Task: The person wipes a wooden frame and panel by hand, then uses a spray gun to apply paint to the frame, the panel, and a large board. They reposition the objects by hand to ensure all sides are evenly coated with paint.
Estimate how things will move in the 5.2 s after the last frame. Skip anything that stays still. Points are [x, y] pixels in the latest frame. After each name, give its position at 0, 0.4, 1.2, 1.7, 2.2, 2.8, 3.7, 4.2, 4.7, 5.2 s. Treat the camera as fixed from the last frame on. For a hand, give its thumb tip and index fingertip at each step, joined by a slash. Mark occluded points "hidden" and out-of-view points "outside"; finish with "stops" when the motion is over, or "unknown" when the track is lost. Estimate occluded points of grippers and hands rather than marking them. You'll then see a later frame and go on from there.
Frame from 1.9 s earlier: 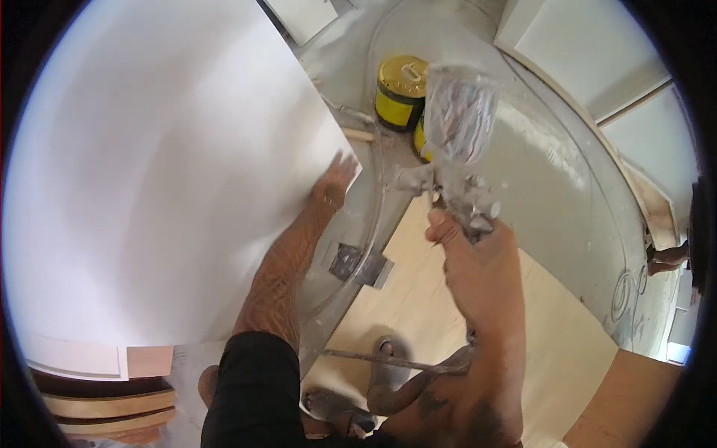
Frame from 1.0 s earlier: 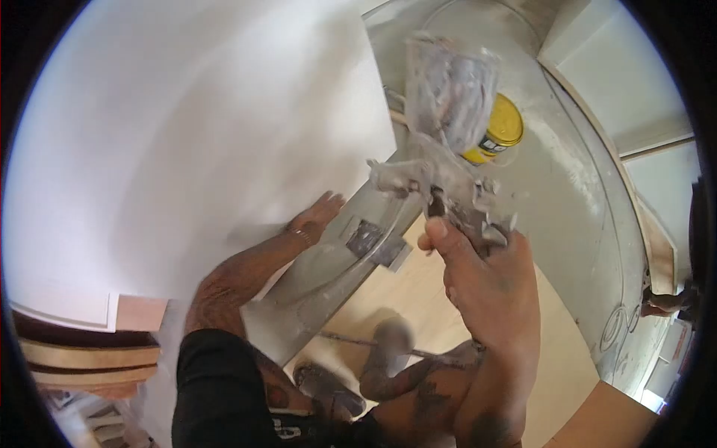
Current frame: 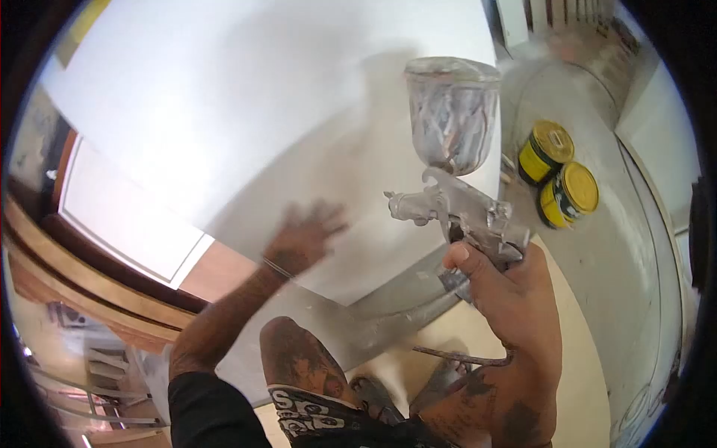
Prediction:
metal spray gun with paint cup: [450, 188] [384, 120] [291, 209] [440, 261] [523, 238] [538, 223] [561, 206] [557, 199] [561, 196] [458, 201]
paint-stained air hose: [448, 355] [328, 384] [316, 392] [411, 374] [456, 354] [591, 239] [601, 262] [590, 288] [524, 378] [441, 363]
dark sandpaper piece: [450, 277] [450, 277] [450, 277] [450, 277] [450, 277] [513, 288] [621, 186] [621, 186] [621, 186] hidden
gray sandpaper piece: [493, 282] [493, 282] [493, 282] [493, 282] [493, 282] [493, 282] [460, 264] [506, 226] [577, 170] [577, 170]
left hand: [326, 246]/[337, 218] [213, 105]/[193, 60] [306, 245]/[302, 207] [393, 288]/[407, 278] [462, 294]/[485, 279] [513, 288]/[514, 277] [458, 282]/[458, 268] [512, 230]/[507, 223] [500, 235]/[498, 232] [366, 210]/[369, 179]
right hand: [456, 245]/[458, 245] [359, 247]/[374, 210] [302, 286]/[321, 270] [438, 305]/[449, 291] [514, 276]/[505, 283] [530, 288]/[532, 250] [554, 278]/[545, 241] [553, 267]/[540, 241] [549, 250]/[538, 239] [453, 248]/[457, 259]

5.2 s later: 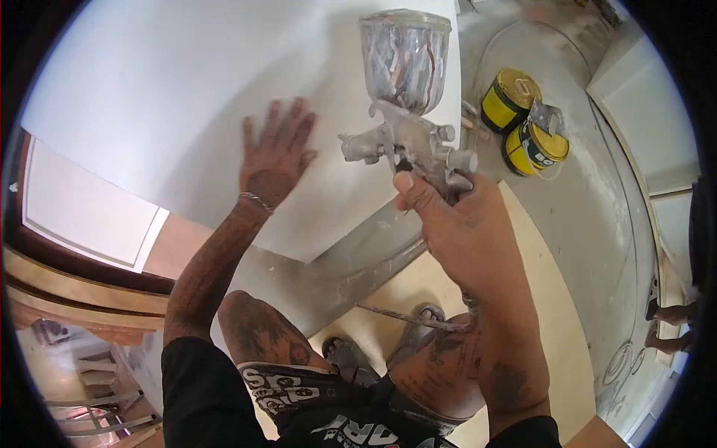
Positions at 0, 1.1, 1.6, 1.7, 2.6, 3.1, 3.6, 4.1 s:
metal spray gun with paint cup: [406, 123] [229, 176] [250, 252] [241, 260] hidden hidden hidden hidden
paint-stained air hose: [403, 317] [249, 351] [298, 356] [293, 360] hidden [58, 389] hidden [88, 430]
left hand: [311, 154]/[313, 120] [186, 167]/[144, 165] [317, 245]/[304, 242] [310, 242]/[295, 241] unknown
right hand: [403, 176]/[411, 192] [235, 266]/[259, 245] [270, 302]/[268, 265] [266, 309]/[259, 272] unknown

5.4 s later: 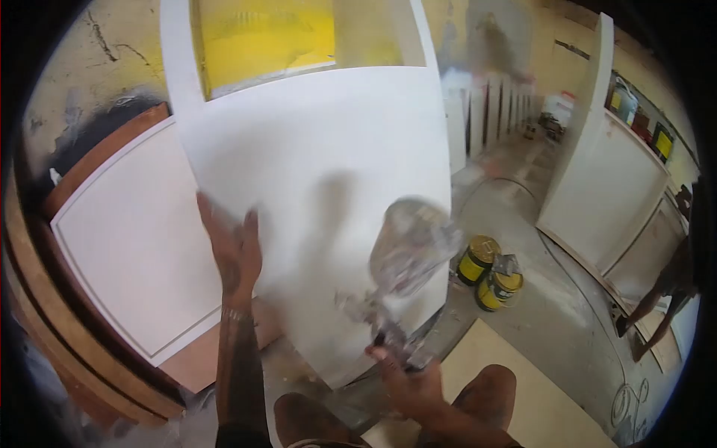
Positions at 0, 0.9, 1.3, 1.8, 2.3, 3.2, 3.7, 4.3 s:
metal spray gun with paint cup: [390, 297] [441, 360] [508, 392] [625, 317] [657, 353] hidden hidden hidden
paint-stained air hose: hidden [392, 419] outside [501, 393] [547, 393] [567, 425] [541, 434] [604, 382]
left hand: [242, 213]/[208, 195] [364, 350]/[378, 331] [374, 387]/[389, 385] [435, 363]/[432, 359] [452, 324]/[447, 323] [575, 439]/[574, 440] outside [523, 354]/[523, 350]
right hand: [374, 352]/[371, 348] [429, 387]/[428, 392] [492, 414]/[486, 416] [630, 353]/[619, 355] unknown

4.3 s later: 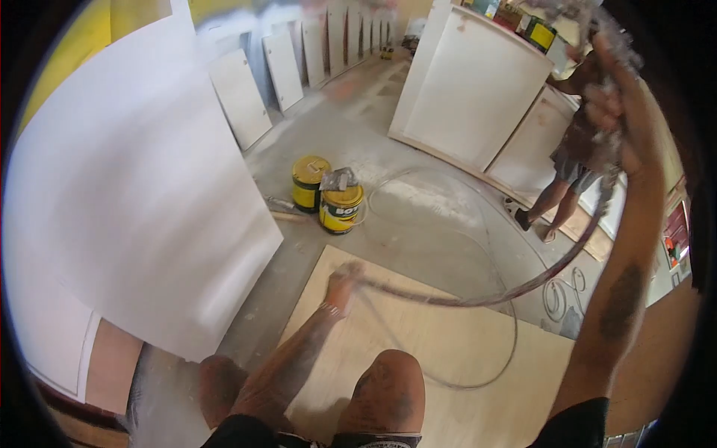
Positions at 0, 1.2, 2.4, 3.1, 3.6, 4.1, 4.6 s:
metal spray gun with paint cup: [599, 34] [239, 339] [255, 359] [260, 378] [223, 391] [226, 385] [203, 381]
paint-stained air hose: [470, 302] outside [241, 447] outside outside outside outside
left hand: [359, 275]/[360, 270] outside [183, 420]/[182, 416] [185, 416]/[182, 412] [193, 422]/[191, 417] [192, 421]/[191, 417] [190, 416]/[188, 411]
right hand: [601, 55]/[583, 59] [244, 358]/[249, 364] [248, 380]/[256, 378] [256, 398]/[262, 398] [236, 417]/[238, 412] [235, 408]/[240, 406] [210, 409]/[223, 405]

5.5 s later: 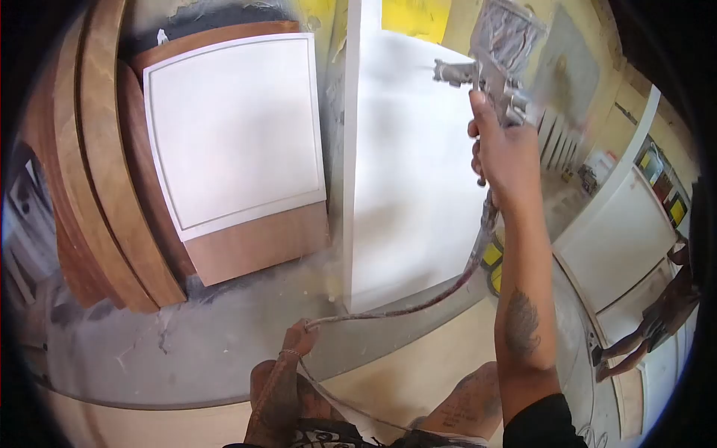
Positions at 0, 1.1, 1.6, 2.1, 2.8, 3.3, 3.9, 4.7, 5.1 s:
metal spray gun with paint cup: [493, 69] [418, 294] [427, 262] [516, 76] [432, 298] [479, 188] [512, 154] [472, 233] [531, 84]
paint-stained air hose: [409, 309] [365, 390] [379, 378] [417, 298] [382, 388] [422, 346] [409, 318] [426, 362] [445, 283]
left hand: [317, 328]/[311, 326] [300, 333]/[299, 330] [310, 336]/[309, 335] [322, 326]/[318, 327] [321, 339]/[315, 333] [332, 334]/[329, 330] [317, 326]/[310, 326] [347, 342]/[339, 338] [346, 331]/[339, 330]
right hand: [473, 97]/[477, 136] [407, 320]/[411, 331] [419, 289]/[424, 301] [493, 102]/[491, 130] [424, 321]/[426, 330] [472, 216]/[476, 237] [493, 179]/[488, 196] [468, 258]/[473, 275] [520, 105]/[510, 117]

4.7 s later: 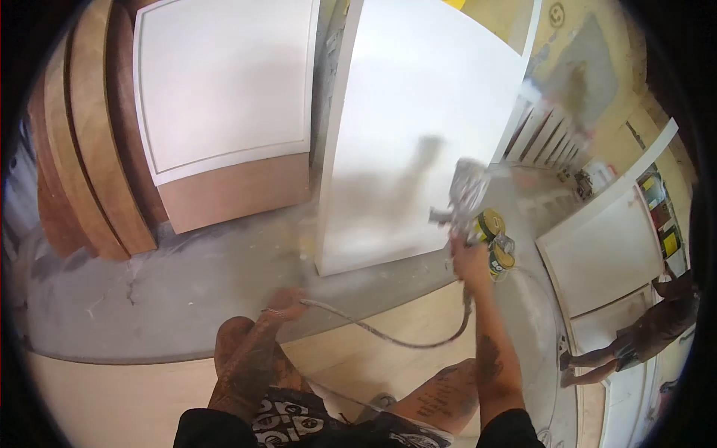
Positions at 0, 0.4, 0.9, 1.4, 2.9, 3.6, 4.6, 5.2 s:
metal spray gun with paint cup: [462, 207] [556, 60] [478, 203] [449, 249] [467, 218] [538, 149] [557, 119] [480, 227]
paint-stained air hose: [392, 339] [424, 257] [388, 328] [388, 353] [411, 333] [429, 280] [446, 260] [400, 327]
left hand: [312, 305]/[304, 300] [312, 294]/[304, 291] [299, 296]/[293, 293] [320, 314]/[311, 301] [324, 310]/[315, 304] [315, 295]/[306, 294] [329, 301]/[322, 296] [313, 302]/[306, 297]
right hand: [453, 234]/[456, 253] [539, 77]/[525, 89] [463, 232]/[460, 243] [440, 268]/[443, 287] [462, 240]/[464, 252] [523, 169]/[513, 183] [545, 119]/[536, 136] [468, 246]/[466, 259]

